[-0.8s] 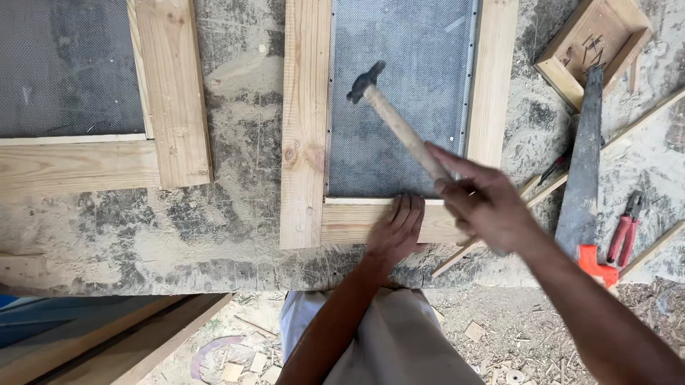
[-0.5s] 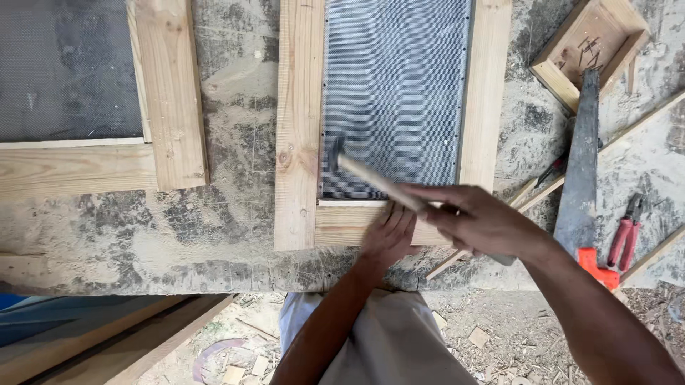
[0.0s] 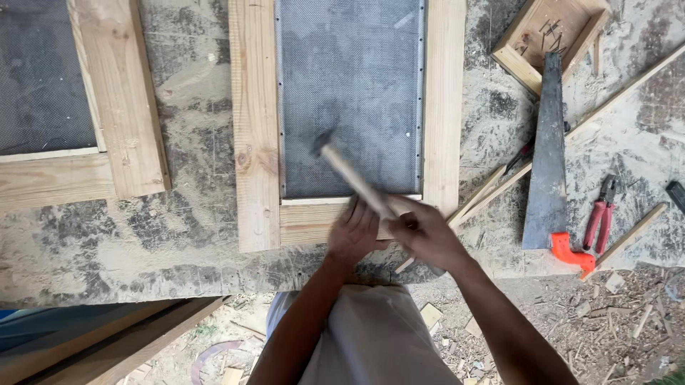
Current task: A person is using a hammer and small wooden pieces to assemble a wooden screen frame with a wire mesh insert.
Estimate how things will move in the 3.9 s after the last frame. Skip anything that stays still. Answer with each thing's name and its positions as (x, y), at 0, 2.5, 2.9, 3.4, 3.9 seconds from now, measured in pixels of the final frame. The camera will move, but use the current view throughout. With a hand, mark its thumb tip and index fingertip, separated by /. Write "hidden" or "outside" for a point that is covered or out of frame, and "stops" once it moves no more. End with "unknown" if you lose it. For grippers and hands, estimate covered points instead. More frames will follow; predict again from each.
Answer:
hammer with wooden handle: (359, 184) (522, 175) (522, 175) (522, 175) hidden
left hand: (397, 239)/(377, 208) (381, 244)/(379, 198) (384, 243)/(381, 199) (369, 250)/(373, 201) (309, 280)/(317, 227)
right hand: (390, 226)/(384, 193) outside (479, 288)/(479, 271) (470, 209)/(493, 185) (429, 129)/(429, 127)

